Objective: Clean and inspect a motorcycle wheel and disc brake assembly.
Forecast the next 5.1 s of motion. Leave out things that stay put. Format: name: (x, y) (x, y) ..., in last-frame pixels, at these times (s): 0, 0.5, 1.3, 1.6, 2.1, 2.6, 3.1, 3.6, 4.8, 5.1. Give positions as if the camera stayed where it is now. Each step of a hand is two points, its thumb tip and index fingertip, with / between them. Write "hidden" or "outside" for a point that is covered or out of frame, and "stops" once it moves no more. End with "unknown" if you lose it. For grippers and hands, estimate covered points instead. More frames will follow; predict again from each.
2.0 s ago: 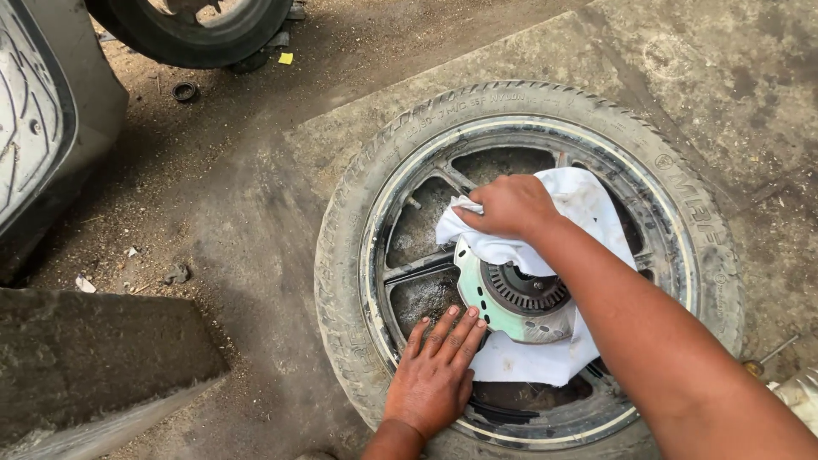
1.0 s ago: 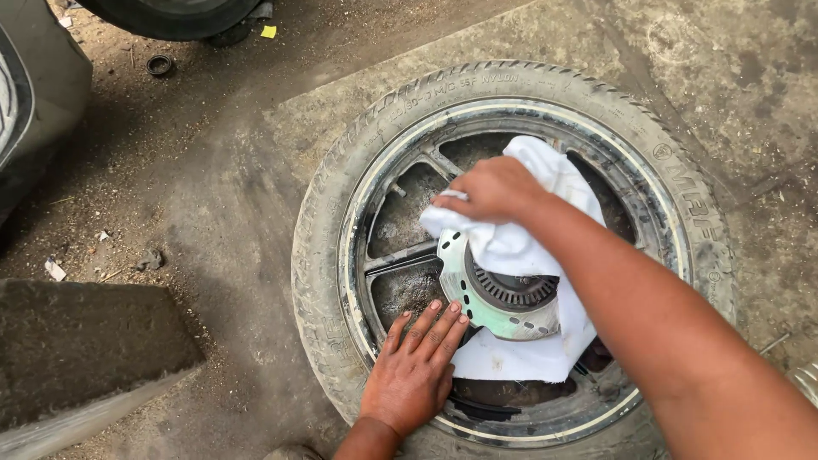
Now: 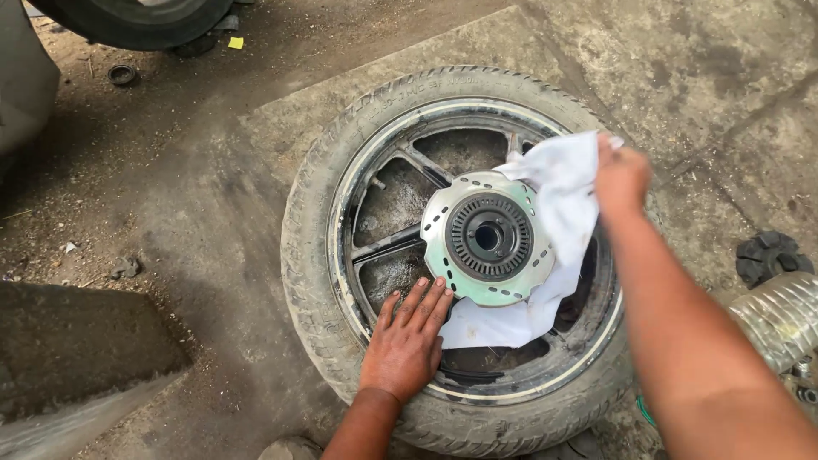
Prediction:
white cloth with red stripe: (559, 211) (541, 268) (547, 249) (547, 237) (541, 231) (534, 233) (511, 211) (519, 209) (511, 224) (502, 232)
right hand: (589, 145)/(586, 165) (506, 231)/(502, 204) (463, 269)/(471, 227) (473, 253)/(473, 220) (482, 271)/(475, 238) (463, 197)/(467, 160) (440, 246)/(424, 216) (428, 257)/(414, 215) (457, 233)/(438, 204) (462, 225)/(447, 203)

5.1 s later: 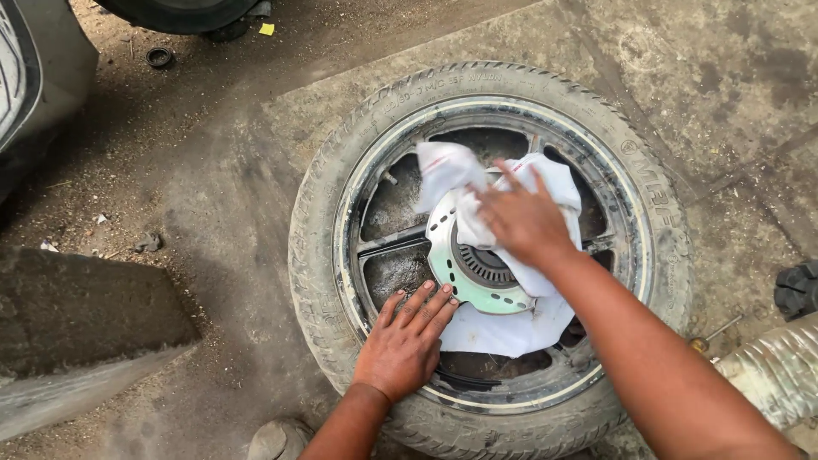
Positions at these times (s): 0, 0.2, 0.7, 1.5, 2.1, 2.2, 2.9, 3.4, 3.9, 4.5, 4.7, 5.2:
white cloth with red stripe: (518, 236) (513, 228) (502, 208) (540, 255) outside outside (545, 182) (424, 334) (417, 311) (446, 321) (431, 295) (421, 281)
left hand: (432, 342)/(452, 300) (432, 343)/(451, 301) (432, 340)/(451, 301) (427, 338)/(436, 298) outside outside (500, 3)/outside (389, 295)/(378, 263) (423, 233)/(416, 234) (440, 270)/(419, 252) (416, 229)/(406, 219) (410, 225)/(403, 222)
right hand: (474, 226)/(462, 201) (453, 267)/(432, 236) (513, 203)/(519, 173) (589, 258)/(590, 258) outside outside outside outside/(736, 342) (601, 313)/(588, 284) (537, 351)/(544, 329) (541, 356)/(544, 331) (536, 350)/(544, 330)

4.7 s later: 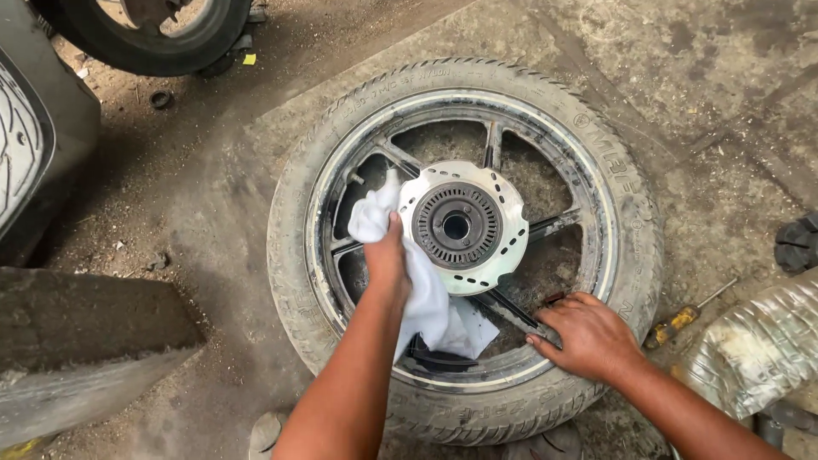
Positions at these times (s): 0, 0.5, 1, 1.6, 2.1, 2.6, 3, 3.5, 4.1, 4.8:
white cloth with red stripe: (419, 284) (414, 272) (489, 345) (391, 336) (404, 270) (414, 277) (417, 272) (464, 258) (469, 243) (470, 201)
left hand: (396, 220)/(392, 212) (396, 217)/(394, 217) (474, 328)/(486, 312) (378, 307)/(372, 287) (392, 172)/(388, 177) (400, 203)/(399, 216) (398, 194)/(394, 200) (538, 174)/(488, 179) (520, 164)/(484, 178) (584, 232)/(544, 228)
right hand: (532, 339)/(538, 314) (528, 333)/(540, 313) (531, 339)/(541, 322) (528, 339)/(537, 319) (512, 324)/(521, 305) (517, 321)/(528, 303) (518, 322)/(529, 306) (530, 331)/(537, 312) (537, 328)/(543, 307) (540, 324)/(554, 307)

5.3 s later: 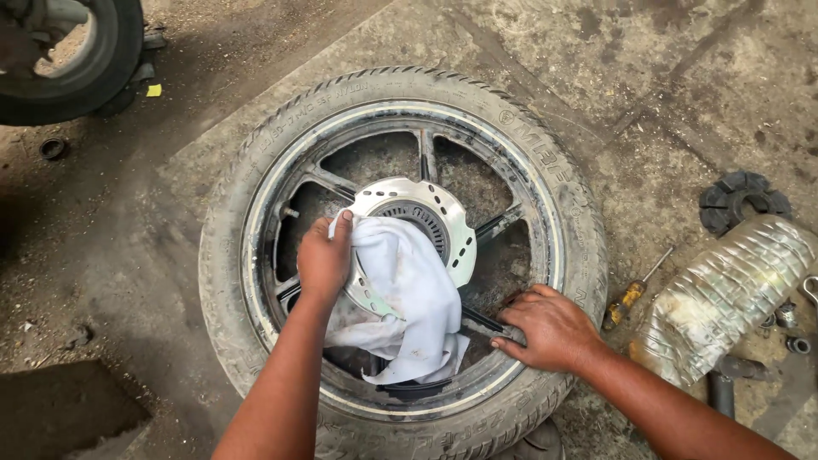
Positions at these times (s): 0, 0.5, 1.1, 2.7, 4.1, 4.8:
motorcycle wheel with brake disc: (404, 252) (404, 252) (404, 252) (391, 245) (201, 257) (395, 200)
white cloth with red stripe: (403, 291) (479, 376) (466, 274) (554, 380) (600, 387) (600, 387)
left hand: (348, 219)/(341, 236) (456, 323)/(455, 322) (405, 358)/(386, 322) (494, 370)/(439, 369) unknown
right hand: (497, 348)/(505, 321) (483, 336)/(473, 300) (447, 234)/(449, 196) (687, 417)/(701, 372) outside (626, 108)/(617, 135)

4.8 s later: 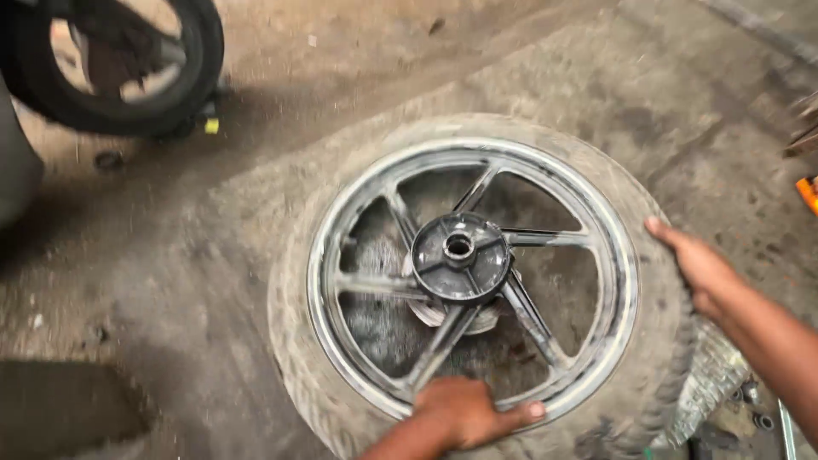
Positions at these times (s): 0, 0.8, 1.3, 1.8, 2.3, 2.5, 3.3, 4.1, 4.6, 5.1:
motorcycle wheel with brake disc: (468, 266) (428, 306) (418, 309) (447, 312) (473, 323) (458, 322) (415, 332) (433, 344) stops
small dark brush: hidden hidden hidden hidden hidden hidden (627, 331) hidden hidden (487, 376)
left hand: (540, 414)/(477, 416) outside (497, 429)/outside (537, 452)/outside outside outside (464, 454)/outside (538, 420)/(486, 387) (461, 366)/(445, 353) (425, 310)/(416, 311)
right hand: (649, 223)/(638, 239) (650, 436)/(642, 418) (647, 421)/(654, 406) outside/(658, 452) outside outside/(656, 448) (617, 332)/(620, 326) (491, 417)/(489, 392) (485, 383)/(496, 381) (488, 373)/(493, 382)

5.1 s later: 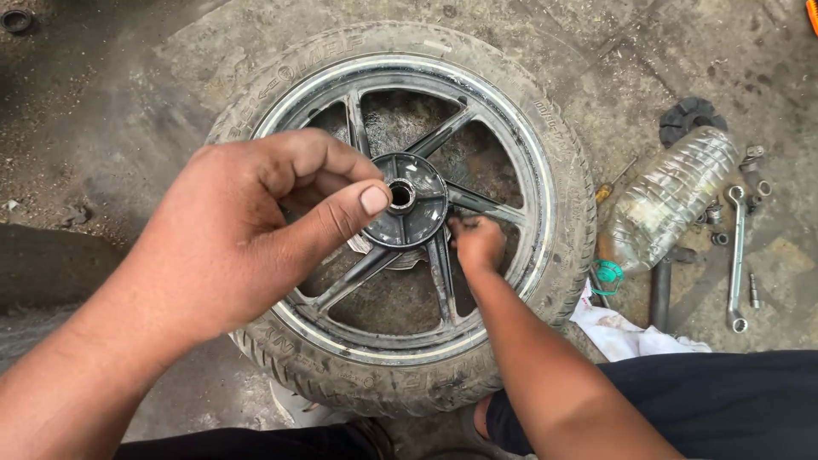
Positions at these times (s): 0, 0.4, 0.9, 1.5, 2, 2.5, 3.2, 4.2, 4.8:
left hand: (378, 202)/(367, 199) (388, 203)/(376, 196) (407, 259)/(375, 241) (384, 273)/(348, 284) (385, 274)/(347, 291) (389, 284)/(346, 289) (384, 283)/(349, 280) stops
right hand: (455, 223)/(459, 230) (445, 235)/(453, 236) (461, 217)/(466, 221) (461, 216)/(469, 223) (460, 214)/(468, 218) stops

